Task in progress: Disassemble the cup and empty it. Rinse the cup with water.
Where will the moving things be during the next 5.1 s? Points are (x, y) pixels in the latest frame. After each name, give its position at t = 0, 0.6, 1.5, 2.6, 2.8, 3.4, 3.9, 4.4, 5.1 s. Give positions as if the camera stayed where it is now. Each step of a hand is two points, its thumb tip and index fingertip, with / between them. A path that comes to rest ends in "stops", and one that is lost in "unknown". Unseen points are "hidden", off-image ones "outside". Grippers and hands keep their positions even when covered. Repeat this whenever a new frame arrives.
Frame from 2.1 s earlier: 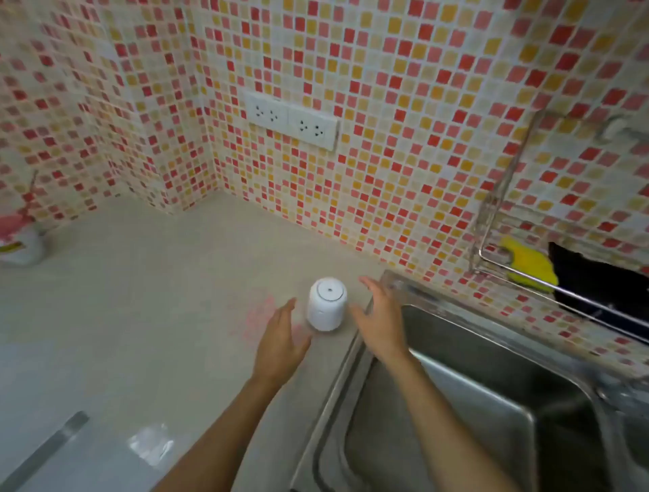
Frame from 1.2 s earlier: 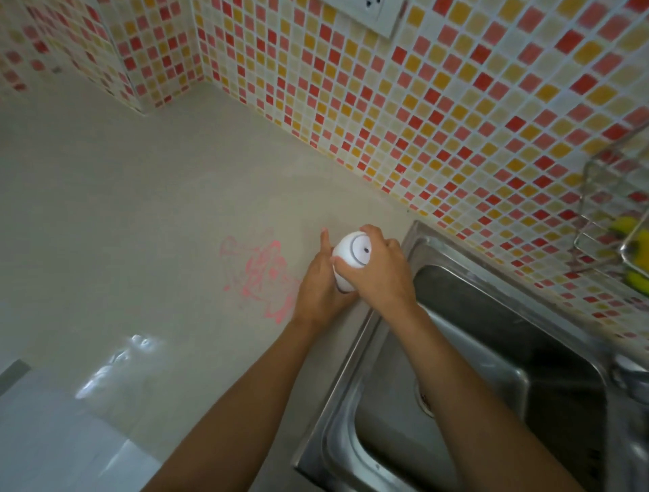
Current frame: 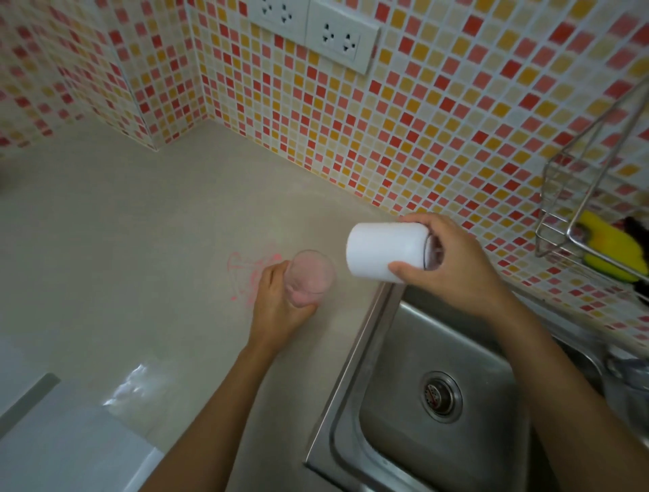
white cylindrical cup cover: (390, 252) (352, 300) (335, 305) stops
clear plastic cup: (308, 278) (278, 310) (433, 441) (455, 437) (454, 417) (608, 404) (620, 404) (630, 411) (644, 409)
left hand: (319, 304)/(293, 265) (306, 337)/(270, 294) (450, 489)/(436, 419) (416, 428)/(467, 406) (412, 425)/(448, 390) (598, 424)/(597, 380) (627, 448)/(614, 401) (646, 452)/(632, 394) outside/(648, 390)
right hand: (390, 268)/(402, 217) (336, 329)/(361, 297) outside/(505, 478) outside outside outside (615, 407)/(619, 375) (595, 389)/(591, 368) (613, 372)/(617, 373)

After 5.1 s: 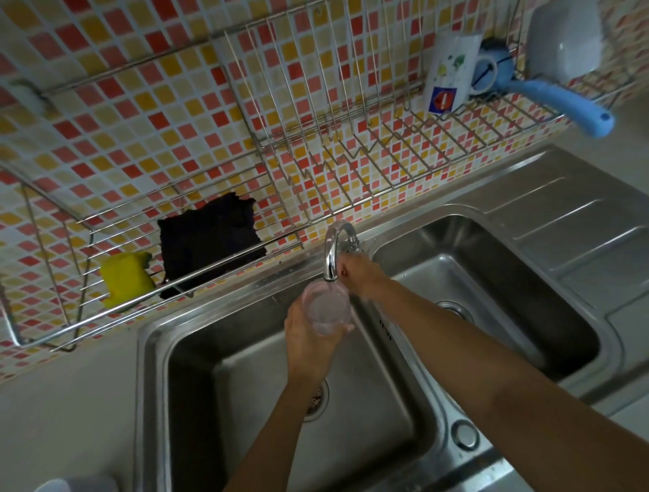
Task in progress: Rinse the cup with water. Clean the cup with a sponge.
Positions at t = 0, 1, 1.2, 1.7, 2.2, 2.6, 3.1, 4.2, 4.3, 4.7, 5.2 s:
clear plastic cup: (327, 306) (319, 322) (314, 349) (304, 361) (276, 379) (228, 395) (138, 413) (208, 380) (216, 377) (225, 369) (225, 375)
yellow sponge: (127, 278) (127, 278) (127, 278) (127, 278) (127, 278) (127, 278) (106, 282) (214, 403) (233, 377) (247, 362) (245, 359)
left hand: (353, 328)/(318, 291) (339, 344)/(303, 317) (320, 365)/(301, 335) (288, 395)/(288, 352) (267, 412)/(254, 366) (240, 419)/(204, 383) (164, 431)/(107, 394) (211, 406)/(195, 356) (217, 397)/(205, 350) (256, 406)/(218, 340) (245, 403)/(219, 347)
right hand: (338, 272)/(341, 270) (361, 260)/(359, 253) (373, 304)/(386, 276) (392, 334)/(392, 302) (371, 332)/(382, 299) (195, 351)/(199, 342) (84, 294)/(103, 281) (232, 410)/(210, 417) (253, 386)/(229, 394) (271, 382)/(245, 380) (277, 378)/(247, 380)

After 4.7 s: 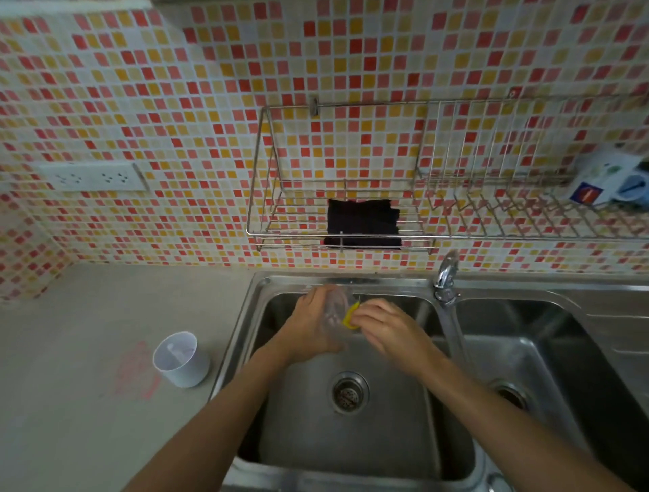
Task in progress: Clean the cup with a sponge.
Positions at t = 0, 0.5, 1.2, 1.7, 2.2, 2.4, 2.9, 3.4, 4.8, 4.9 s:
clear plastic cup: (338, 311) (333, 317) (326, 321) (323, 306) (327, 313) (325, 315) (324, 318) (320, 316) (317, 311) (317, 310)
yellow sponge: (352, 315) (348, 314) (343, 320) (347, 333) (341, 339) (338, 310) (337, 312) (332, 320) (324, 313) (325, 314)
left hand: (349, 347)/(340, 290) (339, 343)/(336, 296) (331, 347)/(337, 300) (331, 331)/(321, 286) (326, 332)/(329, 290) (325, 334)/(333, 292) (321, 339)/(331, 294) (322, 341)/(327, 290) (322, 333)/(326, 287) (320, 333)/(324, 286)
right hand: (363, 338)/(348, 325) (365, 340)/(345, 329) (368, 350)/(343, 332) (347, 326)/(327, 319) (343, 333)/(327, 325) (355, 337)/(336, 324) (346, 338)/(330, 330) (349, 343)/(328, 330) (344, 331)/(327, 323) (343, 333)/(326, 324)

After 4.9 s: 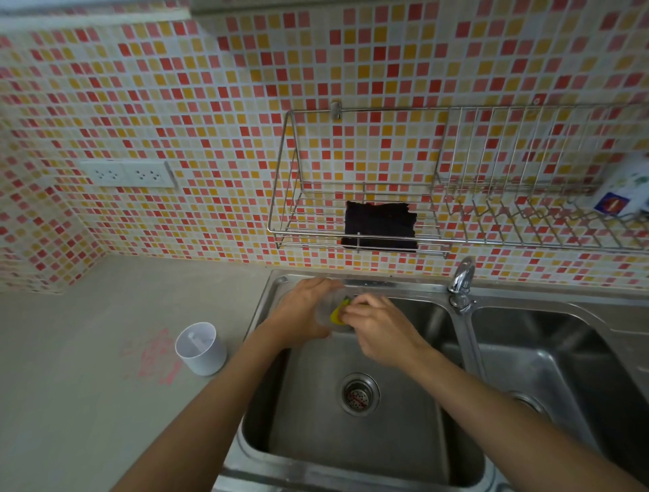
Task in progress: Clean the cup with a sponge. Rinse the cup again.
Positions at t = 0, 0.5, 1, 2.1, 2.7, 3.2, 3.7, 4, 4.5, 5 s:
clear plastic cup: (332, 308) (330, 297) (332, 314) (314, 314) (303, 304) (285, 299) (306, 311) (367, 325) (434, 318) (447, 333)
yellow sponge: (340, 312) (337, 303) (343, 319) (327, 320) (309, 319) (318, 209) (334, 226) stops
chrome faucet: (462, 284) (462, 284) (462, 284) (462, 284) (462, 284) (462, 284) (462, 284) (462, 284) (454, 286) (449, 285)
left hand: (334, 331)/(339, 285) (342, 326)/(325, 275) (335, 337)/(339, 289) (315, 345)/(322, 290) (306, 329)/(311, 283) (289, 323)/(292, 276) (313, 340)/(312, 290) (377, 356)/(372, 308) (433, 344)/(436, 307) (457, 359)/(446, 320)
right hand: (356, 332)/(341, 323) (348, 312)/(335, 299) (359, 334)/(339, 323) (337, 341)/(323, 331) (321, 317)/(308, 315) (322, 201)/(323, 196) (326, 220)/(324, 206) (443, 328)/(441, 308) (453, 332)/(451, 301) (452, 332)/(445, 303)

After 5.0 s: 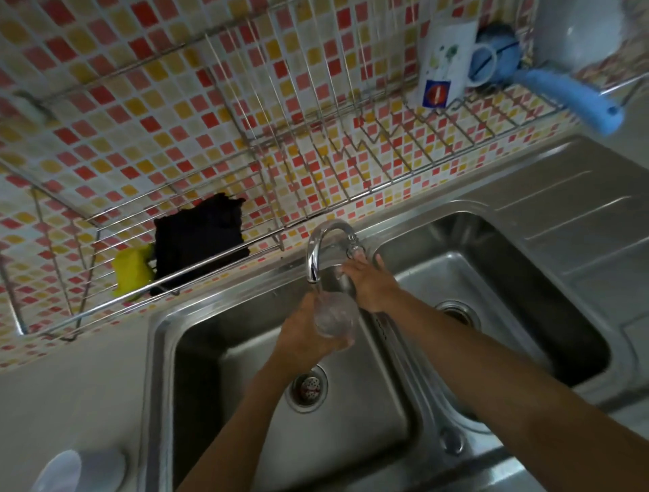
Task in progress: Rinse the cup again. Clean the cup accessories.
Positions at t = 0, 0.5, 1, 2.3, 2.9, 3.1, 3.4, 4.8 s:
clear plastic cup: (336, 315) (326, 313) (333, 321) (322, 327) (289, 359) (283, 347) (278, 347) outside
left hand: (354, 341)/(331, 301) (346, 325)/(316, 296) (350, 334)/(322, 301) (339, 345)/(311, 309) (302, 373)/(304, 336) (299, 370)/(302, 343) (292, 375)/(300, 342) outside
right hand: (356, 293)/(339, 265) (355, 294)/(340, 267) (355, 294)/(339, 268) (366, 317)/(369, 291) (388, 342)/(373, 315) (395, 355)/(374, 318) (394, 359)/(375, 322) outside/(66, 448)

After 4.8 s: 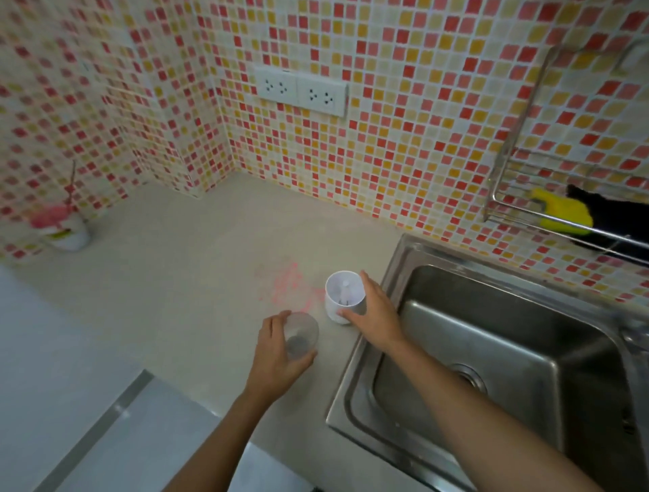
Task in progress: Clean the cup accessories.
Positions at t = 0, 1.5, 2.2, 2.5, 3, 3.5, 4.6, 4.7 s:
yellow sponge: (563, 213) (563, 213) (562, 181) (554, 273) (550, 315) (591, 332) (588, 326) (574, 329)
small white stick: hidden (416, 275) (478, 274) (502, 272) (526, 295) (564, 317) (575, 329) (578, 331)
left hand: (317, 352)/(290, 313) (408, 265)/(411, 259) (465, 268)/(468, 262) (481, 272)/(487, 265) (518, 293)/(519, 284) (559, 317)/(557, 309) (561, 315)/(570, 332) (563, 319)/(573, 338)
right hand: (337, 311)/(361, 272) (497, 267)/(510, 242) (566, 180)/(565, 163) (553, 271)/(566, 236) (552, 316)/(555, 286) (583, 335)/(589, 301) (585, 348)/(594, 320) (573, 352)/(579, 325)

